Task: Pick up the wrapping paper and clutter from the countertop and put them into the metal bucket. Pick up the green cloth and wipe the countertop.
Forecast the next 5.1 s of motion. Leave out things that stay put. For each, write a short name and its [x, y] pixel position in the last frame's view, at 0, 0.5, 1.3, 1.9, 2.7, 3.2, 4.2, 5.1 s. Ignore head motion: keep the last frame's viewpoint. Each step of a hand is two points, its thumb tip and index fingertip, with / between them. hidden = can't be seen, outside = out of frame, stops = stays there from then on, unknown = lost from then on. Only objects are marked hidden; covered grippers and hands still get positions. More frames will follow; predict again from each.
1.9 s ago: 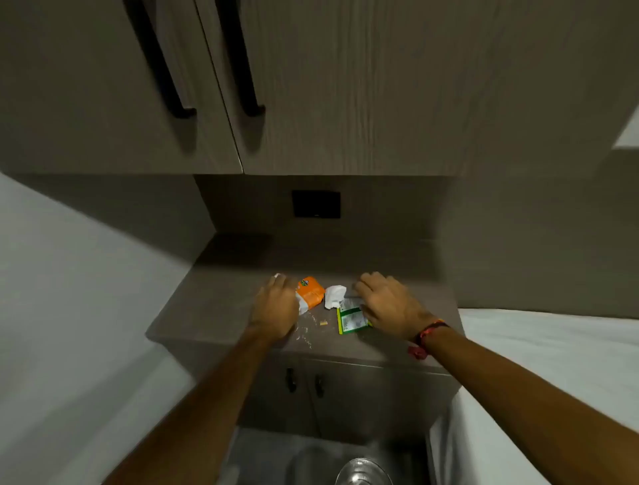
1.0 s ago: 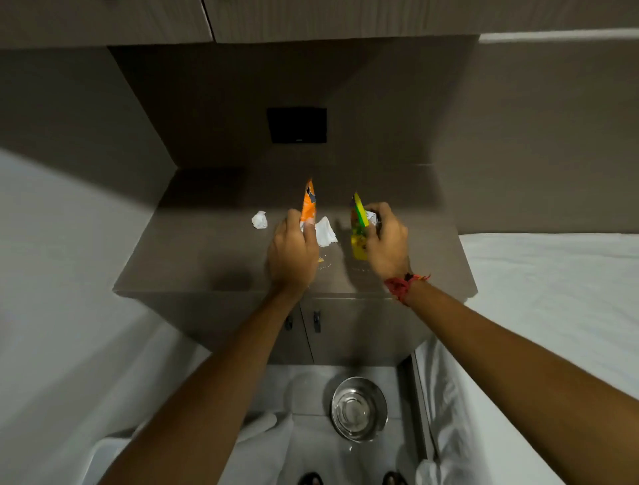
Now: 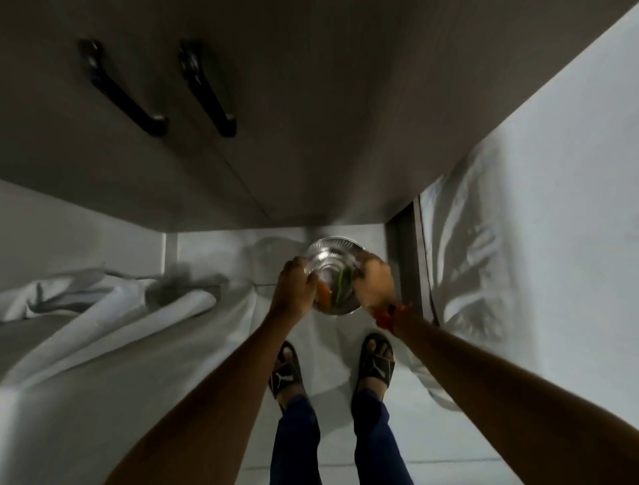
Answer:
flat white paper scrap: outside outside outside outside outside [276, 72] hidden hidden

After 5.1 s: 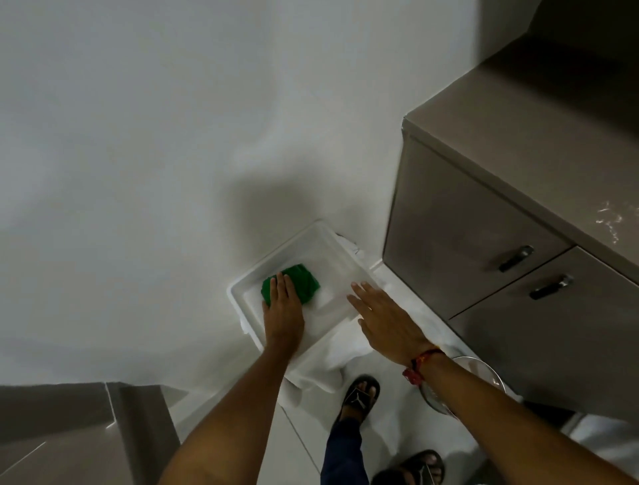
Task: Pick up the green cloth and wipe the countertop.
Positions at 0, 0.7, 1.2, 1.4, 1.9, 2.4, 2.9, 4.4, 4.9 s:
green cloth: [291, 286] [466, 312] [449, 357] [441, 356] [494, 315] [510, 162] [636, 220] outside outside
metal bucket: [464, 383] [464, 383] [464, 383] [469, 389] [501, 379] [537, 351] [573, 355] [581, 361] [583, 364]
left hand: [299, 304]/[284, 278] [468, 327]/[479, 295] [453, 361]/[462, 343] [447, 359]/[454, 343] [511, 311]/[508, 292] [545, 170]/[538, 141] outside outside outside
right hand: [361, 317]/[350, 292] [496, 361]/[506, 331] [442, 405]/[458, 390] [444, 398]/[448, 399] [484, 437]/[493, 433] [547, 417]/[540, 402] [574, 417]/[568, 397] [604, 387]/[574, 380] unknown

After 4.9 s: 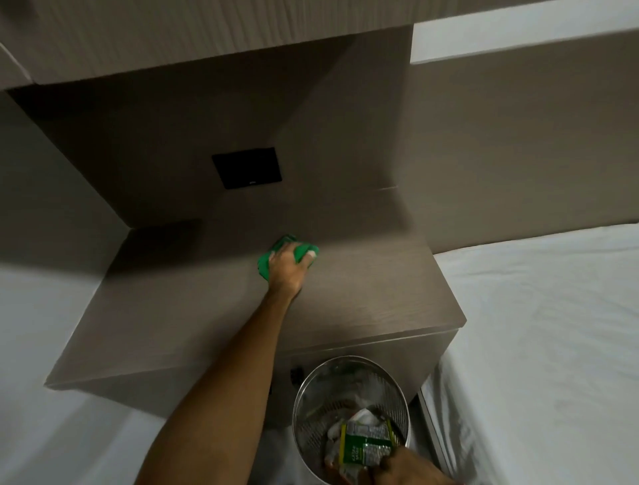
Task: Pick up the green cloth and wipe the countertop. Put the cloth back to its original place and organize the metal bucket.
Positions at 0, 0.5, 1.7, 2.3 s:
green cloth: [286, 256] [343, 318] outside outside
metal bucket: [349, 433] [352, 432] outside [318, 484]
left hand: [313, 253]/[300, 249] [356, 332]/[358, 314] outside outside

